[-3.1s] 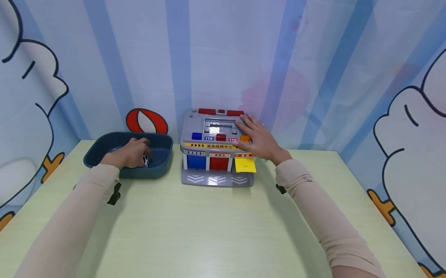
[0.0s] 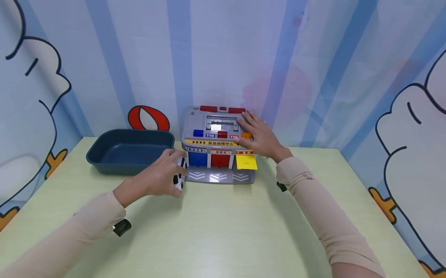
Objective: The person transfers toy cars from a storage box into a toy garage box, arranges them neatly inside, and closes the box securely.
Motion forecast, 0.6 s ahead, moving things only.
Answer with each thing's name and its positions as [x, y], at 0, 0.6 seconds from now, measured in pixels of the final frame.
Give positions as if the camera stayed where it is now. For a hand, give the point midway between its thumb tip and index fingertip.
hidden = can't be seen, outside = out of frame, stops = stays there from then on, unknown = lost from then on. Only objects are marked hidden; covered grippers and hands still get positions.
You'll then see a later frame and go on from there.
white toy ambulance: [179, 173] [198, 180]
left hand: [190, 181] [206, 188]

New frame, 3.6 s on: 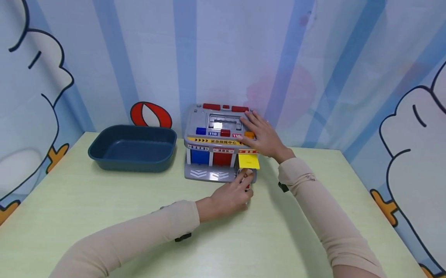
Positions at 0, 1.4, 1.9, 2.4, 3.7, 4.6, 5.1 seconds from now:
white toy ambulance: [246, 184] [246, 177] [246, 178] [245, 178] hidden hidden [245, 169]
left hand: [247, 196] [244, 186] [244, 188] [242, 192] unknown

